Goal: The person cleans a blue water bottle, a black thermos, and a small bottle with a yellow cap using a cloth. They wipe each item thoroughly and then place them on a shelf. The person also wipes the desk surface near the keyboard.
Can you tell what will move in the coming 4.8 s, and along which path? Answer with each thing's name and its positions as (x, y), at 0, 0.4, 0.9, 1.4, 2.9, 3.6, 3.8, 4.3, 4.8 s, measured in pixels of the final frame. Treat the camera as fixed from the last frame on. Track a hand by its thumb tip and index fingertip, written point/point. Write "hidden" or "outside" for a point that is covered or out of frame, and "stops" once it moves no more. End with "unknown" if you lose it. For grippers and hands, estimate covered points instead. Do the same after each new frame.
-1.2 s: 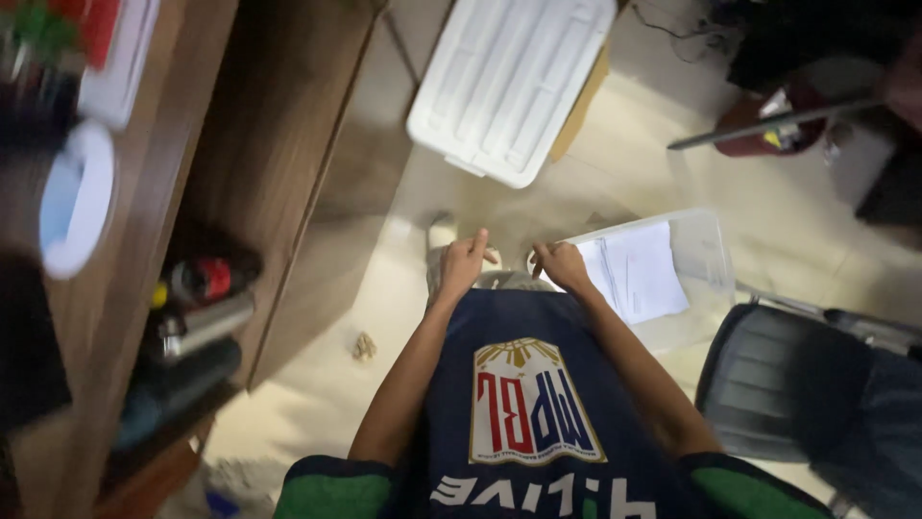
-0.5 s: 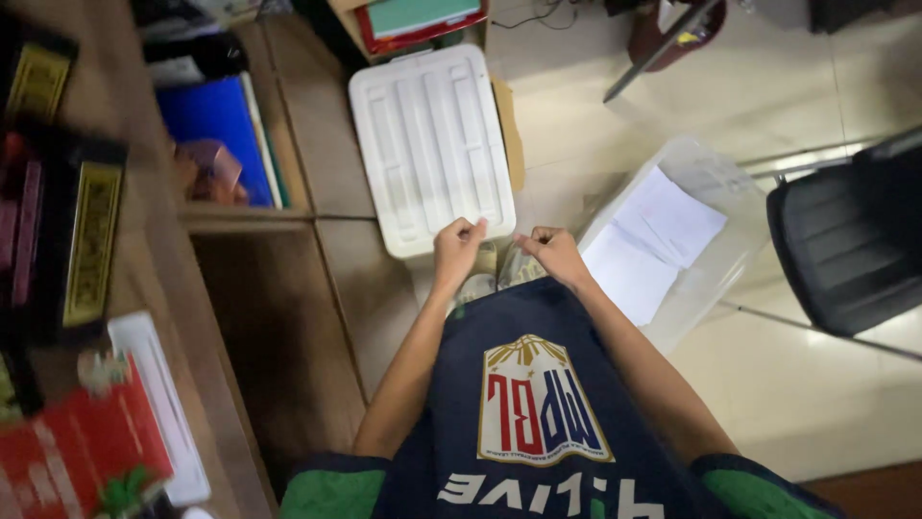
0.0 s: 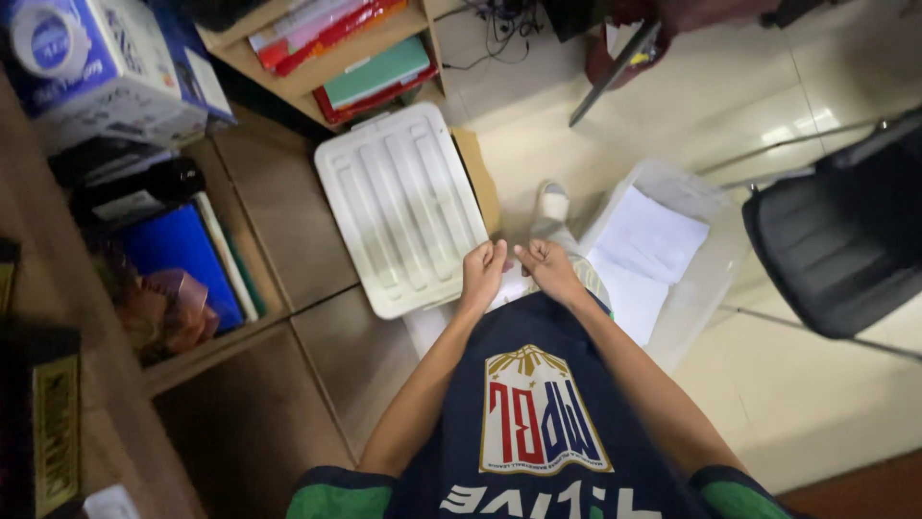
folded maroon cloth: (706, 12) (706, 12) (706, 12) outside outside stops
left hand: (503, 241)/(490, 265) (557, 140)/(555, 131) (633, 37)/(633, 28) outside outside outside outside outside outside
right hand: (516, 248)/(542, 263) (580, 140)/(594, 139) (657, 46)/(662, 41) outside outside outside outside outside outside

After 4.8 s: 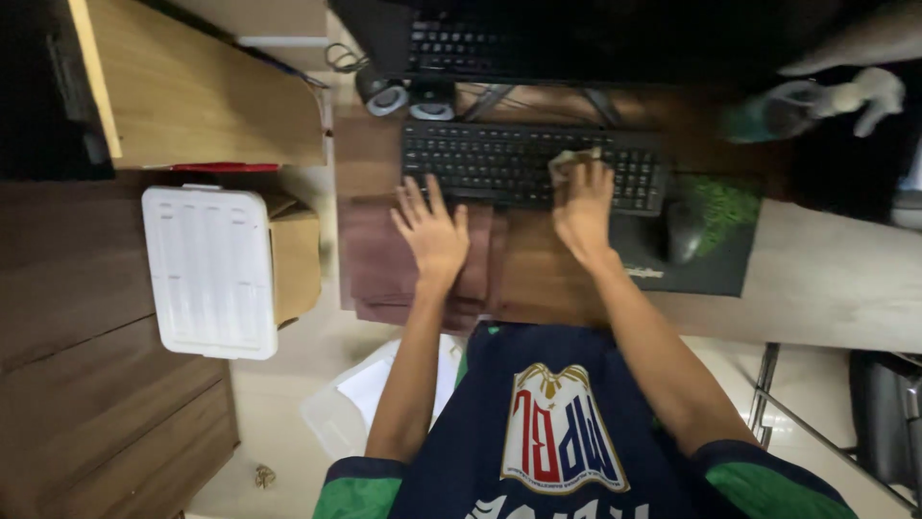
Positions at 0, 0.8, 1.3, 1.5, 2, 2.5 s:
small beige wiping cloth: (572, 164) (509, 156) (522, 125) (467, 128) (438, 131) (488, 177)
left hand: (460, 208)/(425, 177) (466, 212)/(420, 184) (464, 212)/(418, 184) (464, 213)/(419, 185) (471, 213)/(418, 185) (462, 213)/(410, 187)
right hand: (563, 184)/(568, 168) (525, 188)/(516, 166) (525, 142)/(526, 121) (477, 153)/(465, 129) (451, 163)/(433, 139) (496, 195)/(485, 177)

